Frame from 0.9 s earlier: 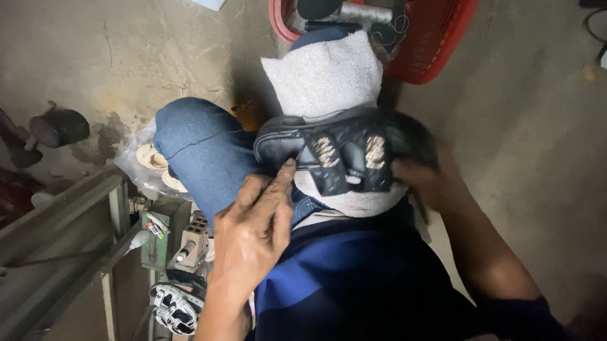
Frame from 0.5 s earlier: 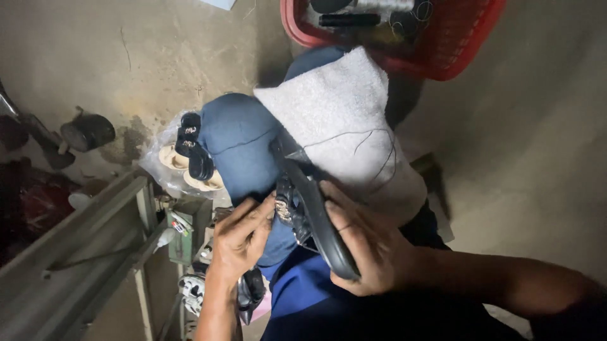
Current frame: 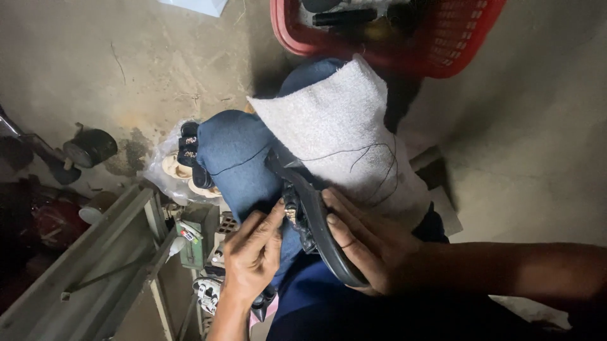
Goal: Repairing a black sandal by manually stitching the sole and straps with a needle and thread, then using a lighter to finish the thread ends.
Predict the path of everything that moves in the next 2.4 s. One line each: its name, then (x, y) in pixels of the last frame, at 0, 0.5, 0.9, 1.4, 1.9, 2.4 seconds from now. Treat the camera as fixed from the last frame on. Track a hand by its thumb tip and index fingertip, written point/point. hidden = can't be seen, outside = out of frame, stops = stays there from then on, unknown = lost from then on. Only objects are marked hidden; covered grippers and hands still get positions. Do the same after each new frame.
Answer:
black sandal: (311, 216) (306, 223) (305, 233) (299, 235) (303, 234) (297, 234)
black thread: (365, 150) (365, 150) (365, 150) (360, 171) (332, 177) (356, 174)
left hand: (278, 228)/(280, 207) (274, 223)/(277, 208) (267, 228)/(272, 214) (271, 240)/(270, 217) (280, 238)/(273, 222) (278, 238)/(271, 224)
right hand: (326, 271)/(334, 222) (326, 266)/(322, 238) (377, 152)/(389, 142) (360, 240)/(362, 235) (352, 178)/(351, 158) (334, 230)/(324, 231)

